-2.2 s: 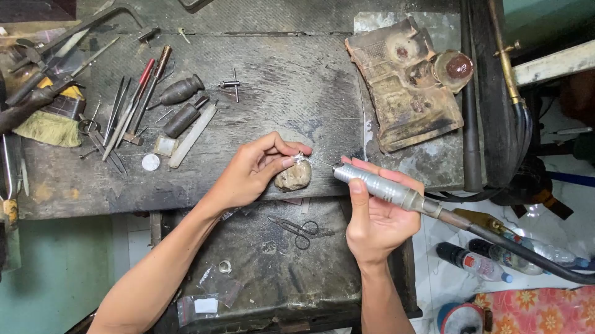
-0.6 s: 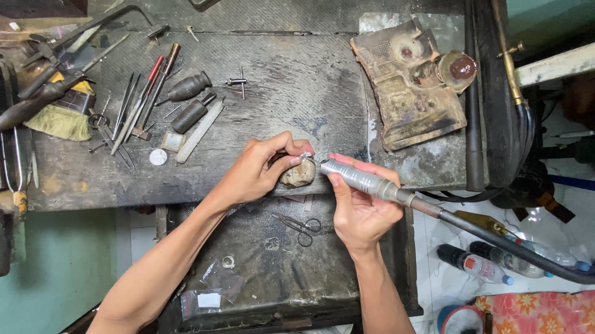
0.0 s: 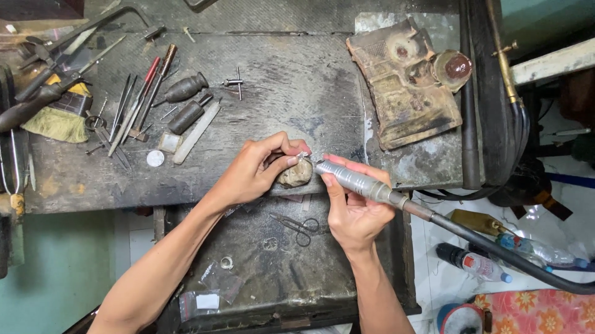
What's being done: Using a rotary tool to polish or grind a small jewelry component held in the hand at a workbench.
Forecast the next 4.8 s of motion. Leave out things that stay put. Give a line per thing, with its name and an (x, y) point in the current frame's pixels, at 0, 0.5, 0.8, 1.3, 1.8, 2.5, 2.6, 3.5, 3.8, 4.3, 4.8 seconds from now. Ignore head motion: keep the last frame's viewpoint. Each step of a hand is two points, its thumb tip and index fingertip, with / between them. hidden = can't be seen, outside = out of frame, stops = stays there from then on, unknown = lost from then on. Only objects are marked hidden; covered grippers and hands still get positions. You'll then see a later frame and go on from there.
silver rotary tool handpiece: (359, 184) (369, 187) (364, 185) (357, 185) (356, 185) (387, 188) (387, 188) (388, 183) (393, 181) (394, 177) (398, 178)
small silver ring: (303, 156) (301, 156) (302, 156) (302, 155) (302, 155) (299, 154) (298, 152) (287, 142) (290, 143) (292, 147) (260, 147)
left hand: (296, 158)/(293, 159) (296, 159)/(294, 156) (297, 160)/(297, 157) (298, 159)/(295, 160) (298, 159)/(295, 160) (297, 162)/(302, 138) (297, 160)/(302, 137) (283, 144)/(289, 132) (286, 147)/(290, 132) (290, 155)/(290, 125) (254, 190)/(273, 176)
right hand: (323, 173)/(346, 165) (333, 175)/(359, 169) (331, 175)/(356, 168) (321, 173)/(345, 167) (319, 174)/(340, 166) (351, 174)/(377, 169) (352, 174)/(380, 170) (360, 173)/(395, 171) (367, 174)/(414, 162) (380, 173)/(421, 160) (385, 173)/(424, 161)

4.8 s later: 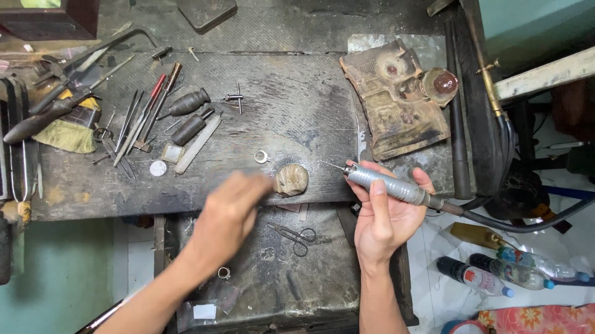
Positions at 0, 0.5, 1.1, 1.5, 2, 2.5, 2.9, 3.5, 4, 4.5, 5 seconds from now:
silver rotary tool handpiece: (391, 186) (388, 187) (377, 190) (356, 195) (349, 197) (353, 195) (361, 193) (381, 192) (379, 186) (361, 193) (360, 192)
small silver ring: (261, 157) (261, 157) (261, 157) (261, 157) (261, 157) (261, 157) (261, 157) (300, 166) stops
white wax stick: (198, 145) (198, 145) (199, 140) (263, 172) (266, 173) (157, 120) (158, 125) stops
left hand: (254, 198)/(272, 186) (244, 250)/(286, 232) (202, 152)/(188, 150) (256, 193)/(254, 186) (261, 195)/(259, 188) (154, 123)/(140, 111) (255, 178)/(261, 152) (294, 168)/(304, 160) (293, 171)/(294, 170) stops
right hand: (378, 182)/(415, 171) (373, 185)/(407, 171) (362, 187)/(399, 173) (338, 194)/(375, 175) (331, 196)/(366, 176) (335, 196)/(368, 178) (344, 194)/(376, 176) (371, 190)/(399, 179) (364, 186)/(389, 178) (343, 190)/(366, 185) (341, 185)/(364, 185)

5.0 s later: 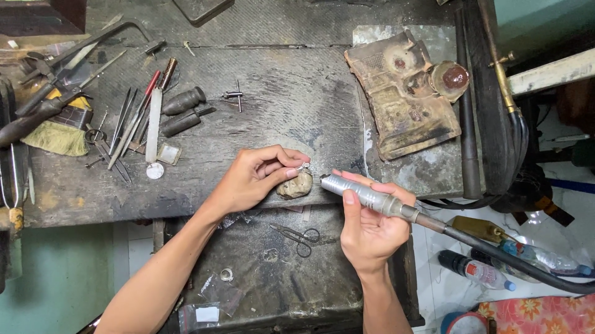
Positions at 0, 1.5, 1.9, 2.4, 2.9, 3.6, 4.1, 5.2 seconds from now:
silver rotary tool handpiece: (367, 196) (424, 231) (397, 205) (366, 197) stops
left hand: (296, 173)/(297, 171) (280, 172)/(293, 167) (290, 171)/(298, 162) stops
right hand: (347, 188)/(371, 188) (417, 224)/(430, 216) (382, 192)/(386, 186) (343, 183)/(351, 176) (338, 183)/(348, 177) (335, 183)/(348, 177) (335, 180)/(343, 172) (336, 181)/(340, 172)

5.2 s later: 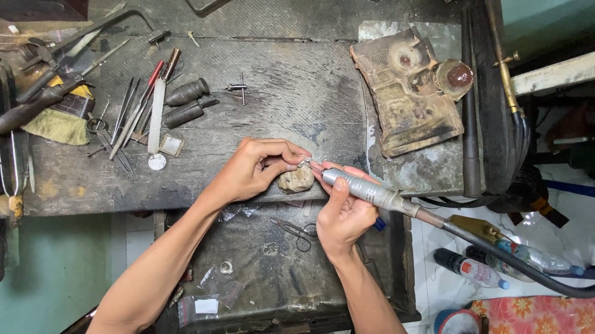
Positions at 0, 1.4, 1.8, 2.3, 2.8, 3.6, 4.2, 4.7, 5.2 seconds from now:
silver rotary tool handpiece: (368, 191) (370, 198) (367, 197) (365, 197) (361, 198) (360, 196) (384, 199) (373, 195) (367, 192)
right hand: (340, 176)/(344, 167) (347, 188)/(375, 190) (344, 188)/(370, 190) (342, 186)/(369, 188) (331, 187)/(355, 184) (329, 185)/(350, 177) (357, 188)/(385, 187) (350, 187)/(375, 186) (345, 185)/(369, 182)

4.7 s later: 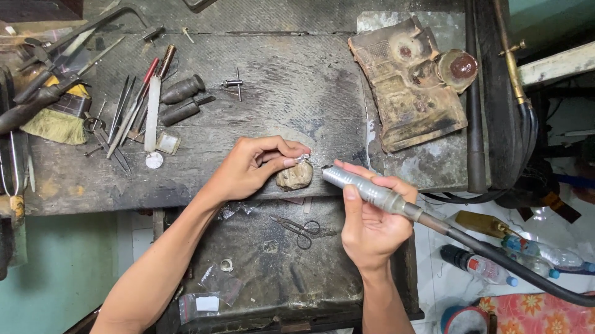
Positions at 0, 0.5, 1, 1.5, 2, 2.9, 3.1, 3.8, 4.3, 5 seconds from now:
silver rotary tool handpiece: (370, 191) (364, 188) (358, 192) (358, 192) (372, 197) (384, 192) (377, 185) (368, 189) stops
left hand: (295, 162)/(299, 159) (297, 162)/(297, 161) (296, 161)/(294, 164) (295, 161)/(295, 164) (296, 162)/(296, 160) (296, 160)/(305, 146) (297, 162)/(299, 157) (297, 161)/(299, 160) (295, 161)/(298, 163) (295, 161)/(296, 164)
right hand: (346, 184)/(372, 182) (342, 181)/(367, 178) (330, 182)/(350, 173) (331, 180)/(348, 172) (340, 185)/(361, 176) (362, 182)/(397, 180) (354, 180)/(384, 177) (345, 181)/(373, 180) (336, 180)/(355, 172) (332, 177)/(350, 169)

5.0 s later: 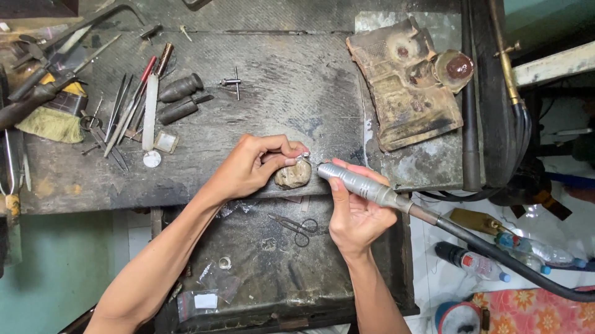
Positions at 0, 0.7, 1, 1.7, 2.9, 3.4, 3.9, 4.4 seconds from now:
silver rotary tool handpiece: (363, 186) (364, 184) (374, 192) (362, 191) (373, 196) (374, 194) stops
small silver ring: (303, 155) (304, 155) (303, 156) (302, 156) (303, 156) (300, 156) (288, 141) (285, 139)
left hand: (294, 159)/(295, 162) (293, 159)/(294, 161) (296, 160)/(296, 159) (296, 161)/(297, 160) (296, 161)/(296, 160) (295, 159)/(310, 141) (284, 148)/(293, 128) (279, 142)/(291, 129)
right hand: (330, 175)/(348, 167) (329, 173)/(345, 164) (340, 179)/(358, 171) (330, 180)/(348, 170) (337, 181)/(357, 173) (341, 180)/(360, 172) stops

